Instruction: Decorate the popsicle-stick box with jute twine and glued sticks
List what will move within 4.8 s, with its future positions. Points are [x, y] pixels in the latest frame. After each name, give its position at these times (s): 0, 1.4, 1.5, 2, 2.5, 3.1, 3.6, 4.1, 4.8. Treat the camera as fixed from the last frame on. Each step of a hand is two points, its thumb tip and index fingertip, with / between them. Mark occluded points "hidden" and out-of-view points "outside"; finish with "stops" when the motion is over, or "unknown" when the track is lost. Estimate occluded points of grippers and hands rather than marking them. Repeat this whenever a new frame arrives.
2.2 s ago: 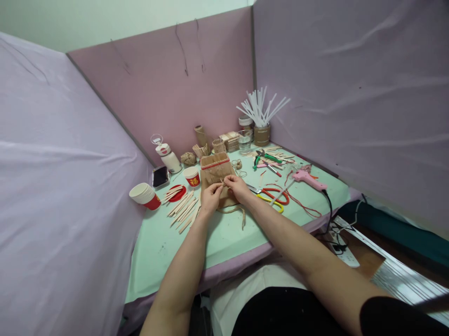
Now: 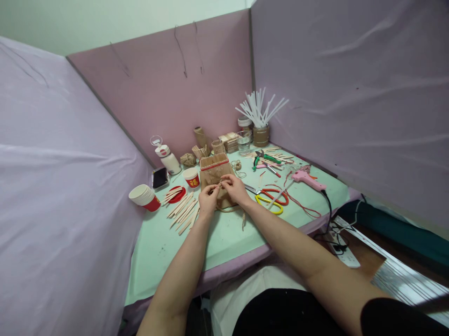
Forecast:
right hand: [223, 183]/[221, 179] [219, 185]/[220, 187] [218, 187]/[218, 189] [218, 185]/[219, 187] [221, 186]/[222, 185] [223, 180]/[226, 183] [224, 181]/[224, 180] [219, 185]/[222, 186] [222, 183]/[225, 187]

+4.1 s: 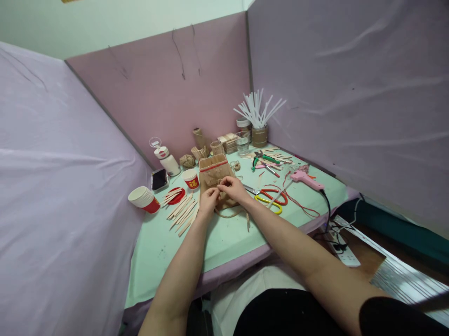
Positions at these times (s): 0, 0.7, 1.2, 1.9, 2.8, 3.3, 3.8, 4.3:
right hand: [219, 186]/[221, 187] [221, 183]/[224, 188] [222, 181]/[223, 186] [221, 182]/[221, 184] [231, 178]/[228, 183] [218, 186]/[217, 184] [221, 182]/[221, 186] [221, 182]/[222, 184]

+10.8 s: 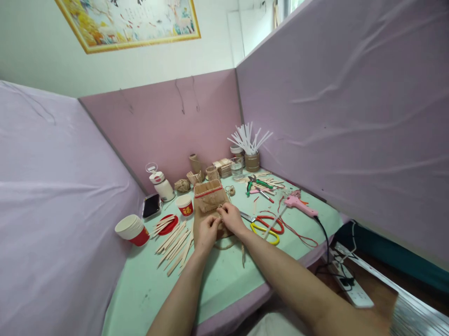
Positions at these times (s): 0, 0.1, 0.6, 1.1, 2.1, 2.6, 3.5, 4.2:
left hand: [221, 218]/[221, 224] [221, 218]/[221, 224] [215, 216]/[217, 218] [215, 217]/[218, 219] [217, 217]/[221, 222] [211, 216]/[215, 216] stops

